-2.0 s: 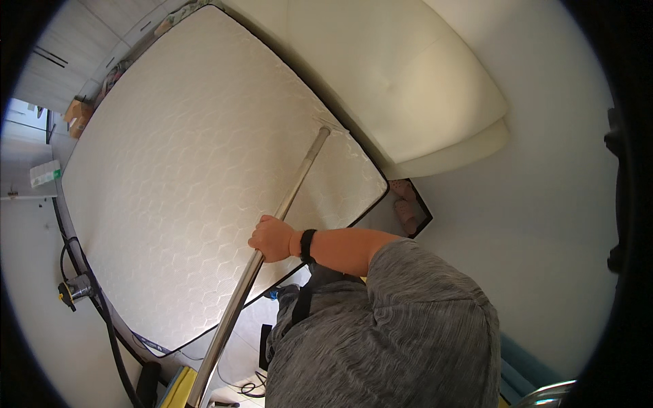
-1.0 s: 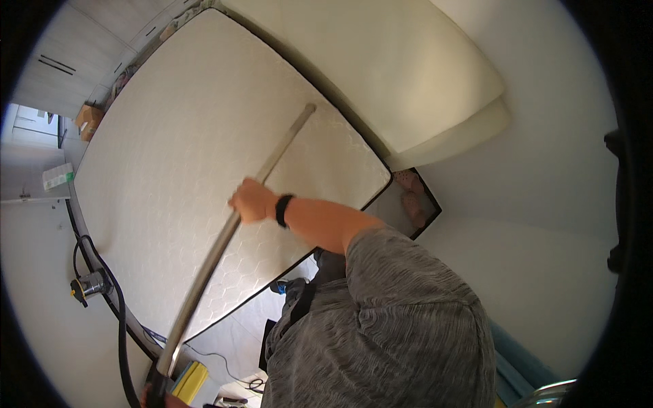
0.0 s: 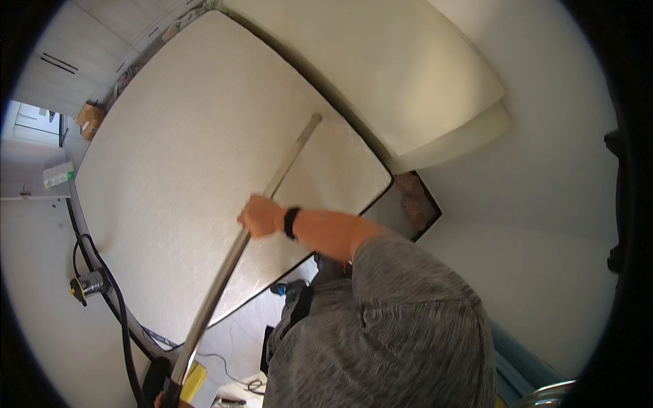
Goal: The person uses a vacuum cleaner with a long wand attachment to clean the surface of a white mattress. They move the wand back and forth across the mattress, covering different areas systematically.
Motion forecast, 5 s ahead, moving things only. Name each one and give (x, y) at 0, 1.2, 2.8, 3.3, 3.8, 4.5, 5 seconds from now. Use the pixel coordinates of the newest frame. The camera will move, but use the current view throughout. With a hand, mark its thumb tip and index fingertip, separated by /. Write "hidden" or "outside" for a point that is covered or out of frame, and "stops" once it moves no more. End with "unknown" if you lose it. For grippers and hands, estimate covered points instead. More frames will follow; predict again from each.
metal vacuum wand with black hose: (245, 235) (244, 209) (227, 154) (216, 129) (220, 143) (249, 232) (266, 240)
left hand: (153, 405)/(151, 399) (159, 377)/(153, 387) (174, 347)/(178, 354) (156, 316)/(160, 318) (158, 325)/(161, 335) (131, 388)/(130, 382) outside/(124, 405)
right hand: (254, 224)/(249, 219) (254, 213)/(251, 205) (237, 158)/(236, 147) (224, 132)/(223, 125) (228, 150)/(228, 139) (263, 225)/(260, 217) (283, 217)/(288, 210)

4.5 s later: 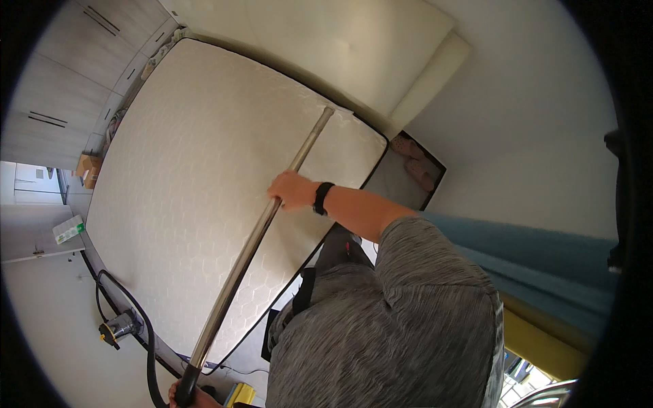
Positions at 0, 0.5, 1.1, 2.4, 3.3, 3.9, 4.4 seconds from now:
metal vacuum wand with black hose: (270, 211) (288, 211) (291, 230) (304, 234) (306, 227) (317, 216) (314, 216)
left hand: (173, 402)/(171, 395) outside outside (146, 407)/(153, 407) outside (157, 405)/(162, 398) (159, 403)/(165, 403)
right hand: (281, 209)/(277, 201) (299, 198)/(302, 191) (302, 217)/(303, 211) (313, 219)/(315, 214) (312, 225)/(314, 221) (323, 209)/(324, 207) (320, 213)/(322, 209)

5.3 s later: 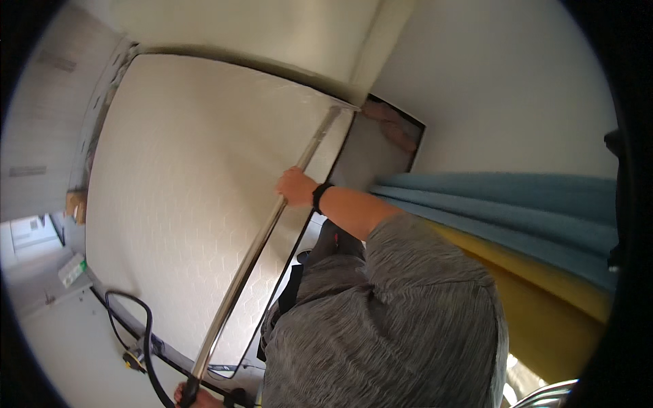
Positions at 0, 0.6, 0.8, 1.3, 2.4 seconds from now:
metal vacuum wand with black hose: (278, 209) (272, 206) (274, 205) (272, 199) (261, 195)
right hand: (285, 199)/(287, 195) (277, 199)/(279, 194) (282, 198)/(283, 192) (279, 193)/(280, 190) (271, 188)/(272, 182)

